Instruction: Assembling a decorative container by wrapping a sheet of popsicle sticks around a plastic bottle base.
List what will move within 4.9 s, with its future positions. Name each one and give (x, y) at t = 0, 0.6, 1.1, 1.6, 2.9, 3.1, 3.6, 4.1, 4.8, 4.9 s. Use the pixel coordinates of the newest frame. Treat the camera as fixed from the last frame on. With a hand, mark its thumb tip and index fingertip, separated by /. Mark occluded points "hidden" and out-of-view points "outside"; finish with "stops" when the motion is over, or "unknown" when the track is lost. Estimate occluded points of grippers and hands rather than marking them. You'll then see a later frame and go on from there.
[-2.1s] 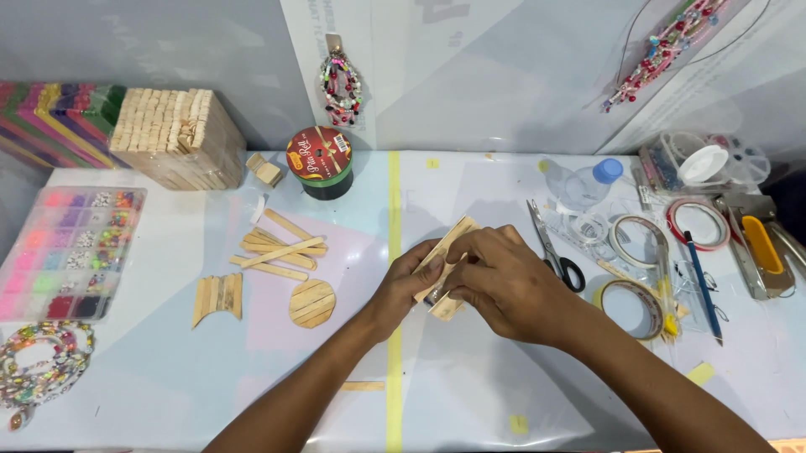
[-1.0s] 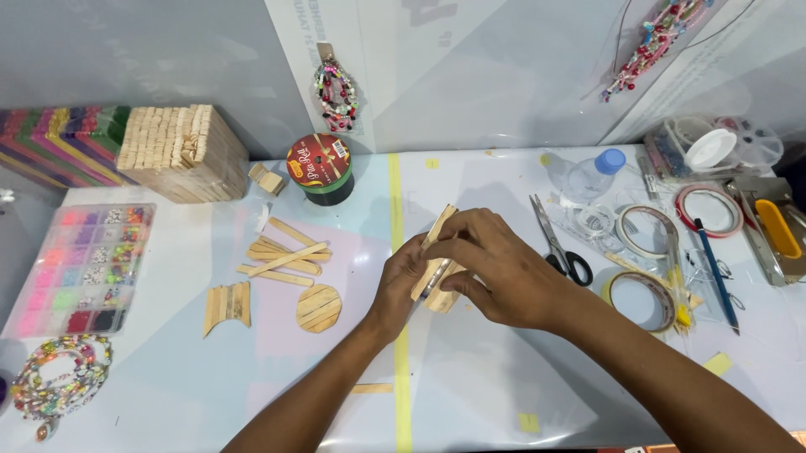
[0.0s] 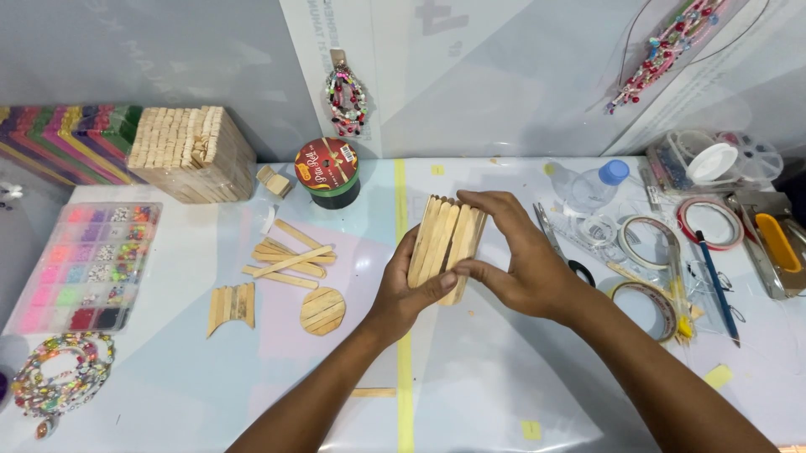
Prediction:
taped popsicle stick sheet: (446, 247) (423, 232) (430, 232) (435, 234) (415, 225) (416, 225) (418, 222) (417, 223) (439, 227) (440, 228)
left hand: (453, 274)/(441, 220) (415, 235)/(415, 200) (406, 230)/(411, 201) (404, 236)/(410, 201) (445, 244)/(394, 201) (446, 245)/(391, 202) (441, 240)/(390, 201) (447, 248)/(385, 203) (443, 255)/(397, 206) (444, 250)/(399, 204)
right hand: (459, 265)/(460, 196) (451, 259)/(456, 202) (446, 259)/(443, 216) (452, 253)/(435, 224) (450, 261)/(450, 261) (454, 256)/(454, 259) (462, 254)/(460, 257) (463, 244)/(460, 240) (482, 229)/(471, 233) (483, 229)/(472, 234)

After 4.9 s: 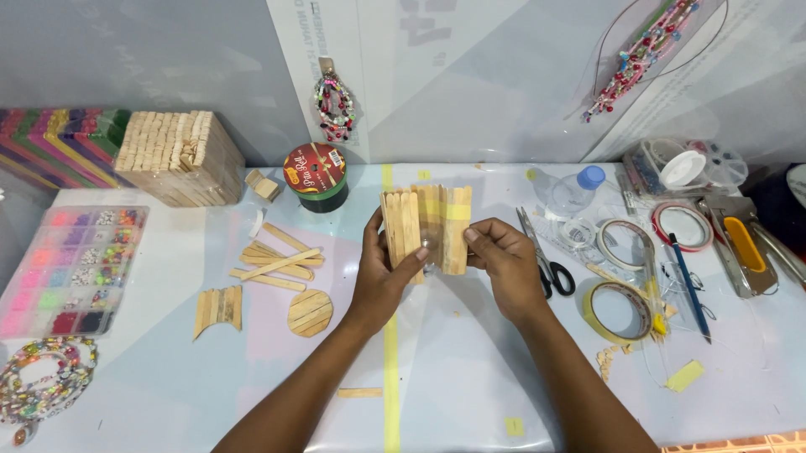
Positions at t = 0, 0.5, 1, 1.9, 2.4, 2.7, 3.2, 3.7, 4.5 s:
taped popsicle stick sheet: (427, 229) (434, 227) (446, 225) (461, 242) (462, 246) stops
clear plastic bottle base: (429, 249) (410, 248) (418, 245) (432, 273) (430, 274) (428, 277) (429, 284) stops
left hand: (430, 250)/(387, 206) (388, 242)/(396, 211) (393, 250)/(393, 206) (422, 261)/(409, 278) (417, 261)/(404, 281) (418, 267)/(405, 284) (421, 279)/(411, 285) (419, 286)/(408, 295) (408, 293)/(406, 295)
right hand: (468, 230)/(458, 235) (486, 227)/(479, 232) (500, 221)/(492, 226) (507, 226)/(505, 235) (512, 227)/(510, 238) (512, 231)/(509, 240) (515, 229)/(512, 242) (521, 232)/(516, 243) (523, 229)/(518, 239)

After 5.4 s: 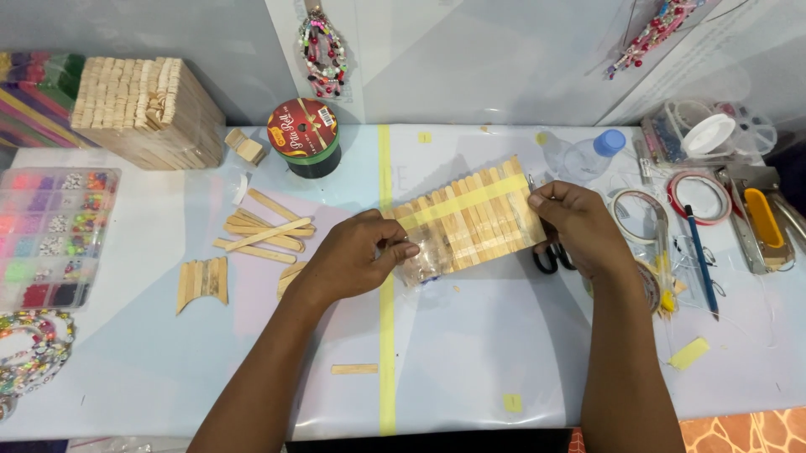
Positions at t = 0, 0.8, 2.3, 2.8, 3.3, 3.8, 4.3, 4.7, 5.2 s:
clear plastic bottle base: (423, 255) (429, 259) (450, 257) (456, 257) (459, 258) (453, 256) (447, 255) (440, 247) (461, 236)
left hand: (412, 248)/(404, 257) (423, 252)/(413, 258) (448, 243)/(434, 256) (453, 241)/(436, 259) (448, 237)/(437, 260) (444, 238)/(440, 264) (443, 251)/(440, 215) (393, 234)/(385, 214) (440, 235)/(434, 211)
right hand: (535, 198)/(528, 208) (542, 206)/(533, 217) (522, 222)/(510, 232) (509, 226)/(497, 234) (501, 222)/(489, 233) (499, 220)/(490, 233) (499, 216)/(489, 224) (504, 216)/(494, 224) (518, 211)/(508, 218)

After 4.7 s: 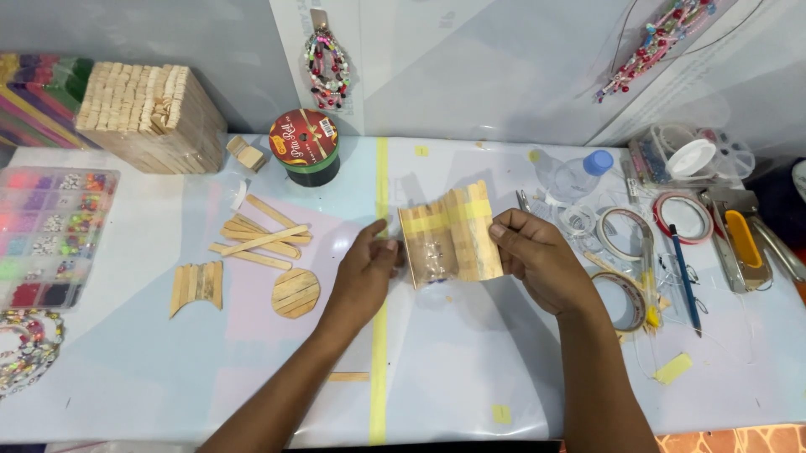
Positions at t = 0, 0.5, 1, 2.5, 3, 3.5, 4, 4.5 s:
taped popsicle stick sheet: (453, 234) (459, 227) (446, 235) (405, 221) (420, 240) (436, 244) (434, 249) (422, 228)
clear plastic bottle base: (435, 257) (455, 246) hidden hidden hidden hidden hidden hidden
left hand: (390, 243)/(382, 224) (436, 245)/(430, 221) (457, 256)/(436, 215) (417, 240)/(398, 192) (416, 281)/(422, 226) (434, 252)/(430, 203) (435, 263)/(435, 204) (442, 243)/(410, 183)
right hand: (497, 229)/(487, 236) (511, 224)/(501, 231) (492, 231)/(485, 242) (434, 275)/(437, 245) (442, 265)/(450, 201) (460, 247)/(467, 195) (453, 256)/(459, 198) (436, 250)/(456, 232)

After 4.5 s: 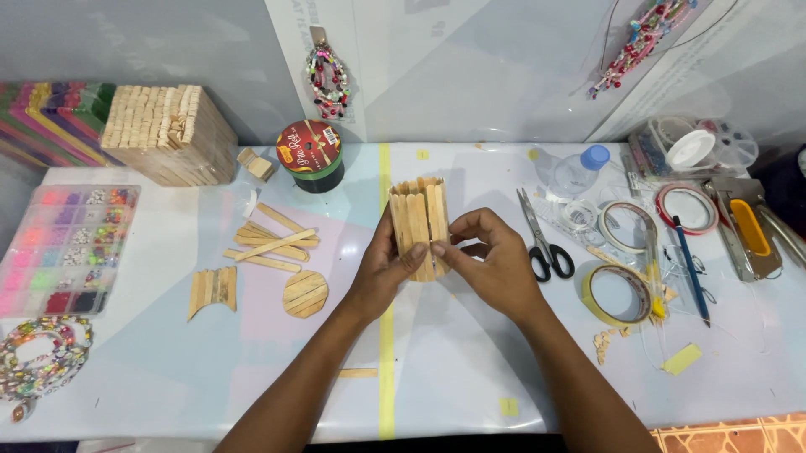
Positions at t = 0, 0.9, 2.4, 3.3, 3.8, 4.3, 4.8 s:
left hand: (437, 242)/(407, 186) (451, 267)/(390, 190) (423, 252)/(387, 186) (430, 246)/(385, 185) (435, 259)/(394, 197) (436, 260)/(399, 198) (431, 242)/(388, 184)
right hand: (435, 250)/(454, 231) (465, 223)/(462, 219) (432, 270)/(451, 240) (438, 246)/(441, 228) (470, 218)/(464, 196) (478, 221)/(474, 210) (459, 232)/(450, 229)

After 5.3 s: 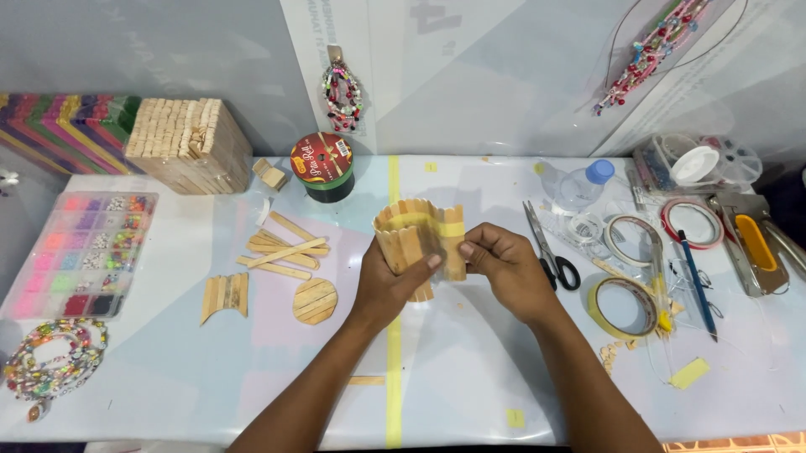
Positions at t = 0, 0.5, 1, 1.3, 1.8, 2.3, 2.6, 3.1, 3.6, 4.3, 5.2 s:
taped popsicle stick sheet: (419, 242) (426, 240) (432, 234) (435, 233) (439, 233) (443, 234) (450, 233) (457, 232) (460, 232) (471, 239) (470, 246)
clear plastic bottle base: hidden (414, 261) (411, 255) (408, 256) (407, 260) (409, 250) (406, 256) (406, 259) (410, 254) (431, 270) (454, 286)
left hand: (442, 259)/(421, 232) (413, 260)/(417, 234) (419, 247)/(420, 221) (429, 250)/(416, 229) (412, 256)/(411, 228) (440, 266)/(416, 230) (433, 260)/(416, 230) (409, 258)/(413, 223) (432, 266)/(417, 232) (428, 277)/(393, 229) (419, 284)/(436, 261)
right hand: (465, 244)/(453, 249) (480, 231)/(468, 239) (481, 226)/(471, 234) (490, 224)/(480, 231) (501, 219)/(494, 228) (499, 226)/(487, 234) (515, 220)/(509, 229) (523, 216)/(518, 228) (529, 217)/(523, 229) (529, 217)/(523, 226) (493, 202)/(488, 204)

